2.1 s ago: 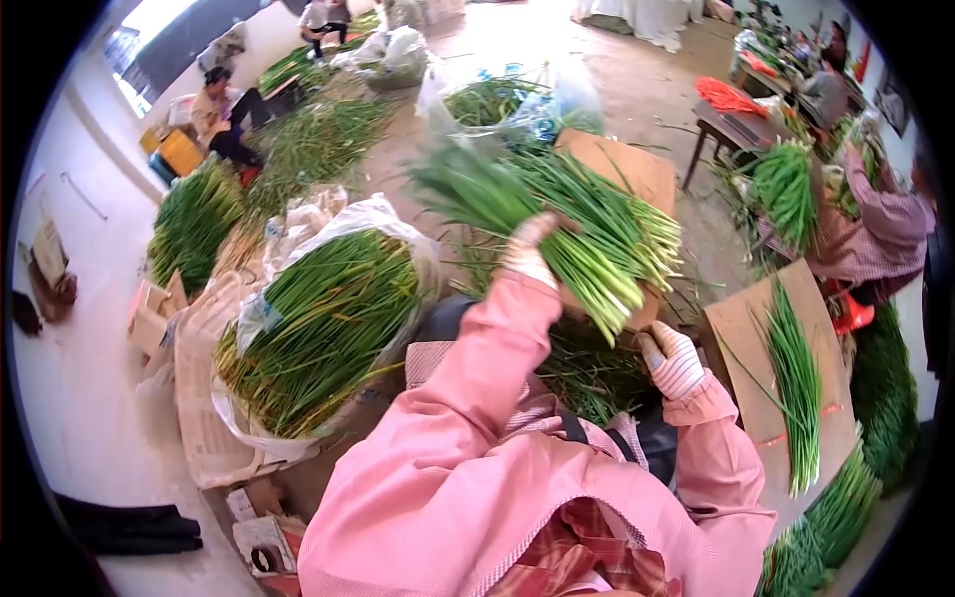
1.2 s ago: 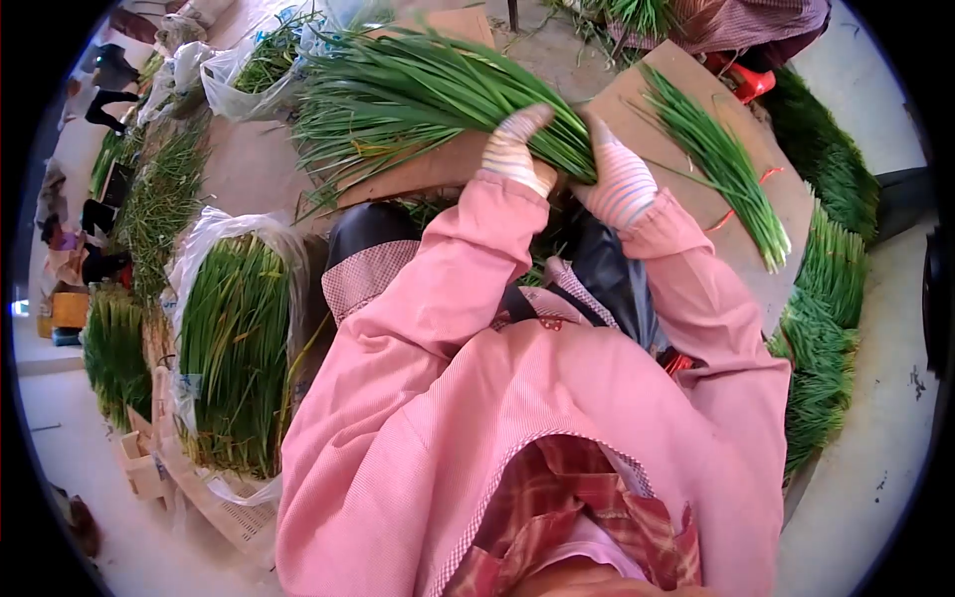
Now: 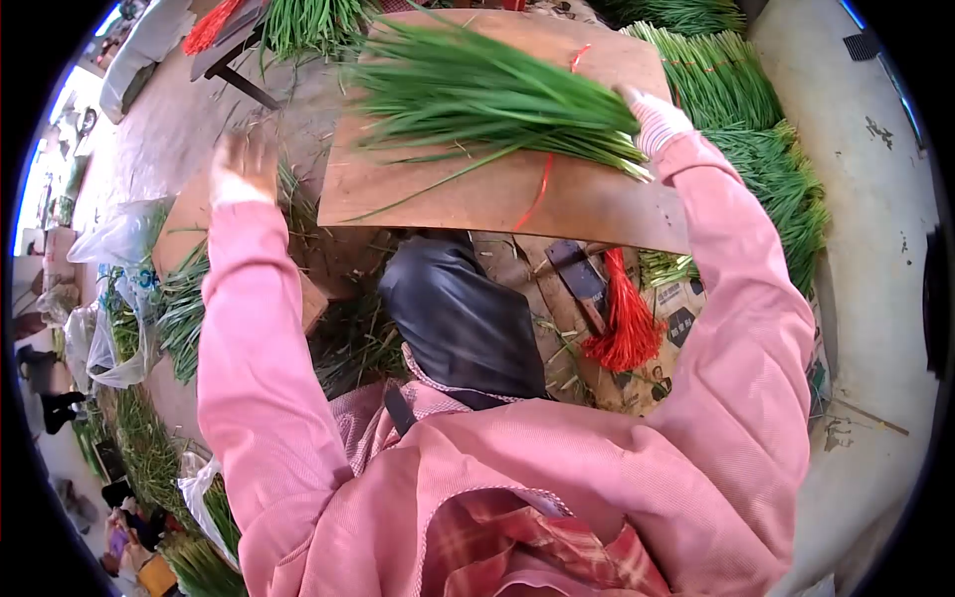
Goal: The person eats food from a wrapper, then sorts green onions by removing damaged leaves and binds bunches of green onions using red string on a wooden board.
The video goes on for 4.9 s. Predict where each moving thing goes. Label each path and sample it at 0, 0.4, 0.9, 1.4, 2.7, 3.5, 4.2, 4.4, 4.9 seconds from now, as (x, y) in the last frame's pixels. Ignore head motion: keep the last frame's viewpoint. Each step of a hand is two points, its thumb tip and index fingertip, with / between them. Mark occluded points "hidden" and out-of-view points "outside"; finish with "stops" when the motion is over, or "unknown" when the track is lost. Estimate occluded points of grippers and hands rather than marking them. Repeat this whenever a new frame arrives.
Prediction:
large bunch of green onions: (500, 93) (492, 105) (487, 100) (495, 104) (452, 115) stops
small bunch of green onions: hidden hidden hidden hidden hidden (238, 403) (219, 407) (227, 402) (230, 406)
left hand: (226, 138)/(232, 133) (488, 195)/(487, 182) (376, 166)/(369, 158) (391, 140)/(385, 143) (318, 390)/(313, 370) (268, 383)/(259, 378) (252, 398)/(240, 376) (261, 390)/(250, 379) (251, 372)/(249, 374)
right hand: (638, 125)/(619, 90) (633, 147)/(609, 79) (596, 161)/(588, 87) (592, 153)/(586, 87) (208, 269)/(203, 255) (286, 380)/(291, 372) (281, 401)/(258, 373) (297, 404)/(296, 395) (294, 421)/(305, 422)

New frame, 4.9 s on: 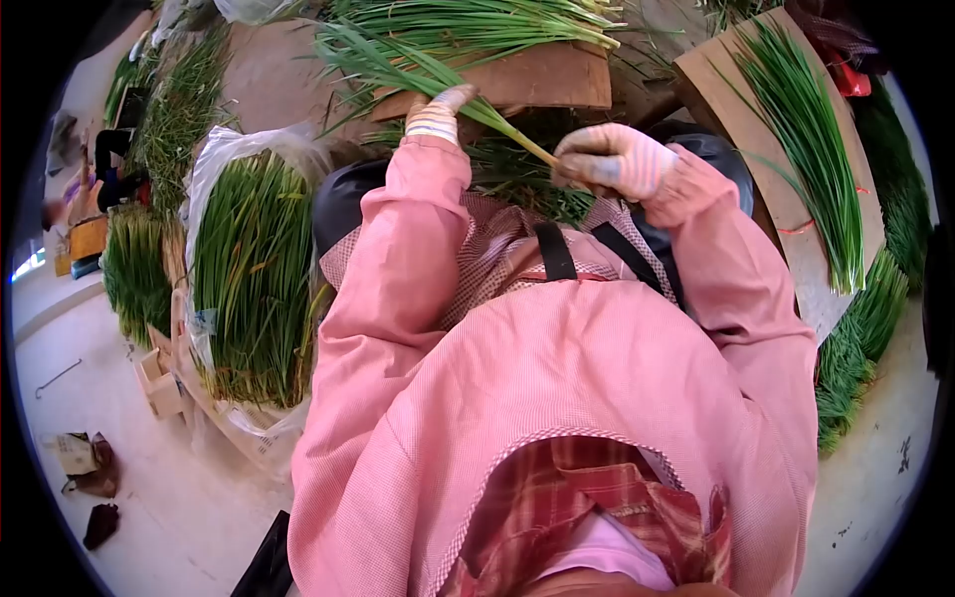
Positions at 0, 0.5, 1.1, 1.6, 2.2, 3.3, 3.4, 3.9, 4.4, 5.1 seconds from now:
small bunch of green onions: (430, 82) (394, 60) (439, 73) (517, 46) (347, 88) (366, 133) (351, 126) (410, 116) (414, 116) (272, 156)
single green onion: hidden hidden hidden hidden hidden hidden hidden (469, 30) (442, 74) hidden
left hand: (463, 82)/(451, 81) (420, 46)/(431, 40) (494, 110)/(494, 114) (459, 139)/(456, 138) (456, 76)/(453, 58) (447, 99)/(446, 96) (447, 97)/(445, 90) (485, 105)/(502, 94) (492, 105)/(513, 103) (299, 118)/(313, 116)
right hand: (562, 166)/(559, 178) (569, 133)/(581, 82) (538, 141)/(544, 136) (610, 113)/(584, 135) (600, 47)/(606, 26) unknown

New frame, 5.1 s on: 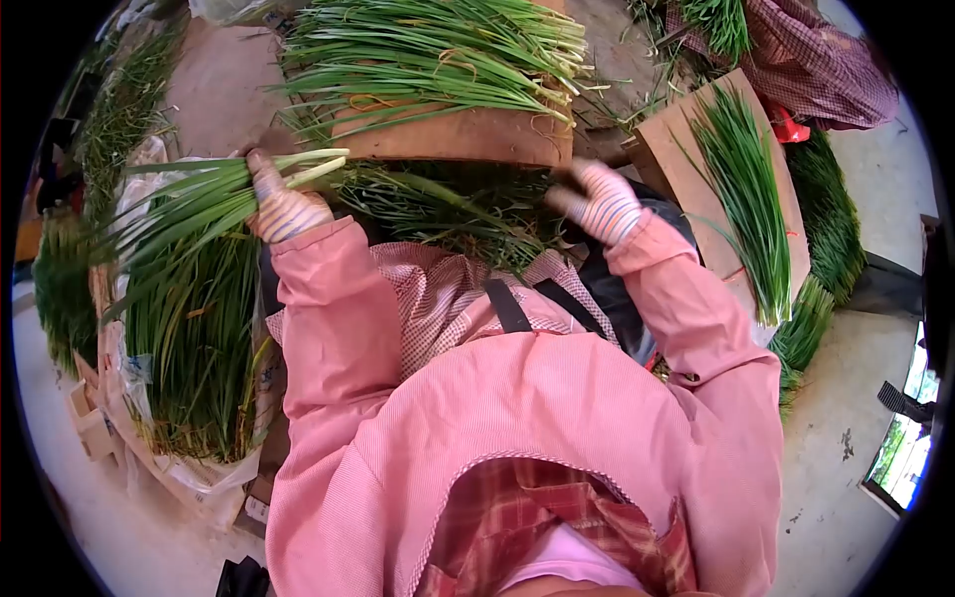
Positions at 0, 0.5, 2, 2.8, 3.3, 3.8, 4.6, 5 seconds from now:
small bunch of green onions: (224, 191) (372, 140) (335, 140) (365, 158) (319, 199) (245, 137) (276, 153) (283, 146)
left hand: (258, 150)/(272, 149) (442, 136)/(436, 152) (403, 127)/(400, 137) (419, 174)/(419, 171) (345, 231)/(351, 206) (297, 94)/(307, 68) (353, 121)/(344, 107) (351, 119)/(352, 101)
right hand: (553, 196)/(556, 174) (543, 134)/(543, 120) (558, 165)/(565, 133) (487, 232)/(490, 214) (461, 124)/(465, 121) (510, 249)/(503, 216) (534, 92)/(524, 76) (511, 122)/(524, 107)

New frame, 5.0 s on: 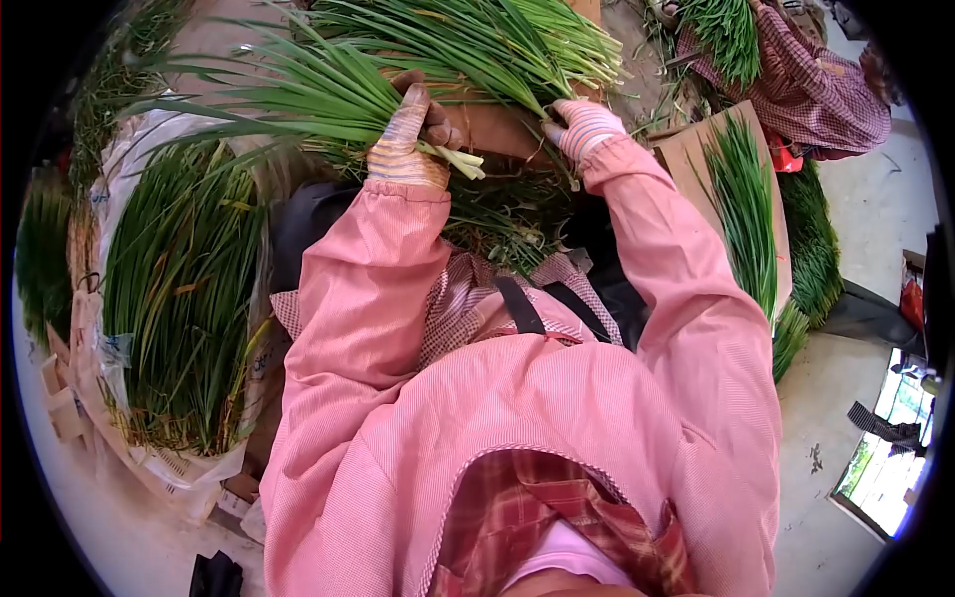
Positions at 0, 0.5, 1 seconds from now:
small bunch of green onions: (328, 107) (387, 114) (423, 110)
left hand: (412, 92)/(414, 74) (469, 119)/(464, 127) (491, 129)/(484, 139)
right hand: (549, 124)/(561, 111) (570, 135)/(564, 123) (509, 194)/(501, 171)

